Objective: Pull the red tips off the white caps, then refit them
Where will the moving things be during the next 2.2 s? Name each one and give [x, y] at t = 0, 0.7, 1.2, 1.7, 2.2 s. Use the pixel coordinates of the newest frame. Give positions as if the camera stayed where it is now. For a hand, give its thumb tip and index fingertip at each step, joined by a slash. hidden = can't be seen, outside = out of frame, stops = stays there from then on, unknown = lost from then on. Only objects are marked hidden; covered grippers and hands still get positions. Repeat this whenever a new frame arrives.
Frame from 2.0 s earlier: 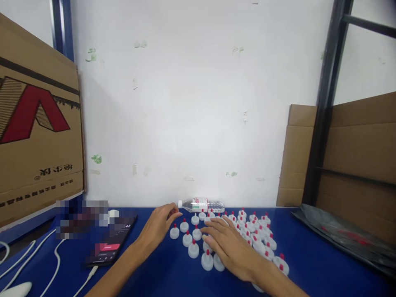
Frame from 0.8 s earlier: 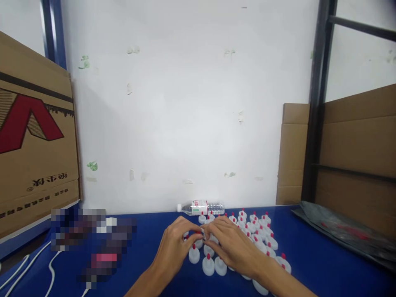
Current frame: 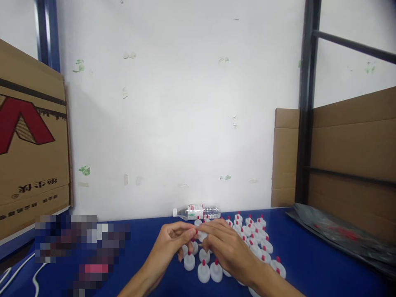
white cap with red tip: [200, 235] [196, 251] hidden hidden hidden
white cap with red tip: [183, 250] [183, 250] [183, 250] [183, 250] [178, 258]
left hand: [199, 231]/[198, 232] [200, 246]/[208, 241] [166, 213]/[167, 224] [170, 222]/[176, 226] [184, 234]/[185, 226]
right hand: [210, 240]/[204, 253] [204, 256]/[198, 262] [248, 196]/[244, 200] [245, 204]/[237, 212] [226, 213]/[218, 218]

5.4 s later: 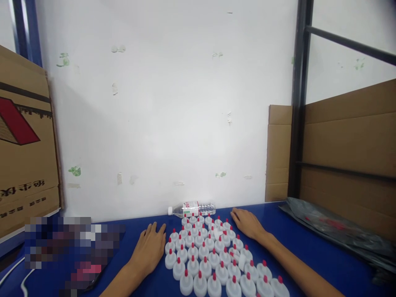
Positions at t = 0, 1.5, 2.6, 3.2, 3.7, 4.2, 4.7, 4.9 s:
left hand: [163, 235]/[164, 225] [163, 235]/[164, 225] [163, 235]/[165, 225] [163, 235]/[164, 225] [163, 234]/[164, 224] [165, 221]/[169, 209] outside [298, 296]/[289, 289]
right hand: [231, 219]/[232, 214] [230, 219]/[231, 214] [224, 229]/[223, 229] [224, 224]/[232, 233] [218, 229]/[227, 235] [228, 202]/[217, 209] [230, 200]/[215, 210] [220, 204]/[216, 209]

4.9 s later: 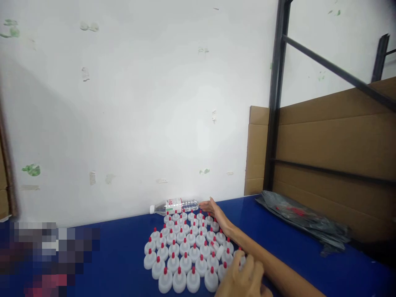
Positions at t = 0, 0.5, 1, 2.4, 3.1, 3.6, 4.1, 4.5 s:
left hand: [267, 278]/[260, 273] [265, 278]/[254, 282] [266, 284]/[252, 279] [253, 270]/[251, 260] [203, 262]/[207, 240] [226, 288]/[231, 277] [204, 272]/[219, 259] [207, 268]/[216, 256]
right hand: [203, 200]/[200, 205] [214, 252]/[217, 248] [211, 205]/[213, 203] [206, 203]/[204, 202] stops

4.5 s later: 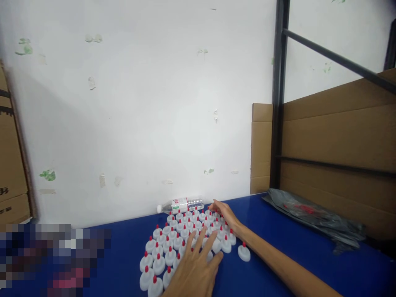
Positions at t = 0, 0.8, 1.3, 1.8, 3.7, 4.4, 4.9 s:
white cap: hidden [234, 262] [242, 280] [242, 280] [219, 274] [210, 266] [167, 237]
red tip: hidden [228, 258] [232, 281] [232, 281] [231, 285] [216, 266] [224, 269]
left hand: [214, 266]/[223, 254] [222, 273]/[225, 253] [214, 273]/[222, 264] [213, 271]/[223, 272] [223, 278]/[229, 286] [212, 268]/[219, 268] [213, 260]/[219, 263]

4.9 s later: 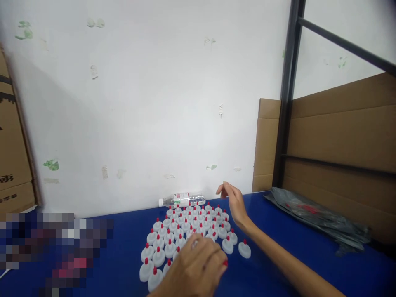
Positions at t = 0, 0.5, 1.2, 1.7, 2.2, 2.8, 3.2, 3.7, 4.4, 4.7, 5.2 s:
white cap: [169, 230] [134, 205] [165, 232] [178, 251] [174, 262] hidden hidden hidden hidden hidden hidden
red tip: [225, 264] [143, 197] [163, 221] hidden hidden hidden hidden [167, 269] stops
white cap: hidden hidden hidden hidden [196, 243] [196, 243] [196, 243] [196, 243] [196, 243] [192, 247] [187, 252]
left hand: [215, 255]/[221, 258] [143, 198]/[144, 200] [168, 221]/[167, 226] [181, 238]/[172, 261] [179, 237]/[164, 254] [172, 252]/[163, 261] [171, 270]/[160, 277] [175, 235]/[173, 253] [176, 235]/[172, 255] [176, 237]/[173, 256] [183, 246]/[184, 256]

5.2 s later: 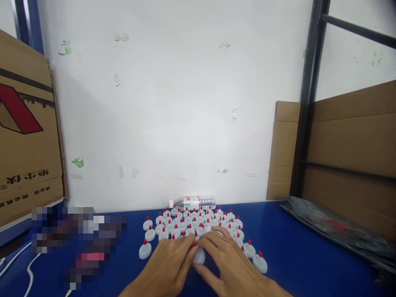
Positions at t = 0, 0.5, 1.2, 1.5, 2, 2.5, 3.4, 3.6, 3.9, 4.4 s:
white cap: [199, 256] [201, 252] [197, 288] stops
white cap: [195, 242] [195, 242] [195, 242] [193, 243] [202, 253] [199, 260] [201, 267] stops
red tip: [196, 234] [196, 234] [194, 234] [194, 235] [196, 240] hidden hidden hidden [162, 277] [165, 276]
left hand: [195, 250]/[194, 260] [177, 244]/[172, 256] [170, 265]/[169, 272] [168, 266]/[155, 282] [175, 247]/[163, 265] [197, 247]/[189, 269] [161, 283]/[149, 287] [162, 279]/[152, 285] [158, 284]/[155, 281] [158, 282]/[161, 278]
right hand: [198, 268]/[194, 255] [203, 264]/[197, 252] [199, 269]/[191, 239] [198, 267]/[189, 242] [195, 271]/[195, 256] [197, 271]/[198, 263] [200, 265]/[198, 271] stops

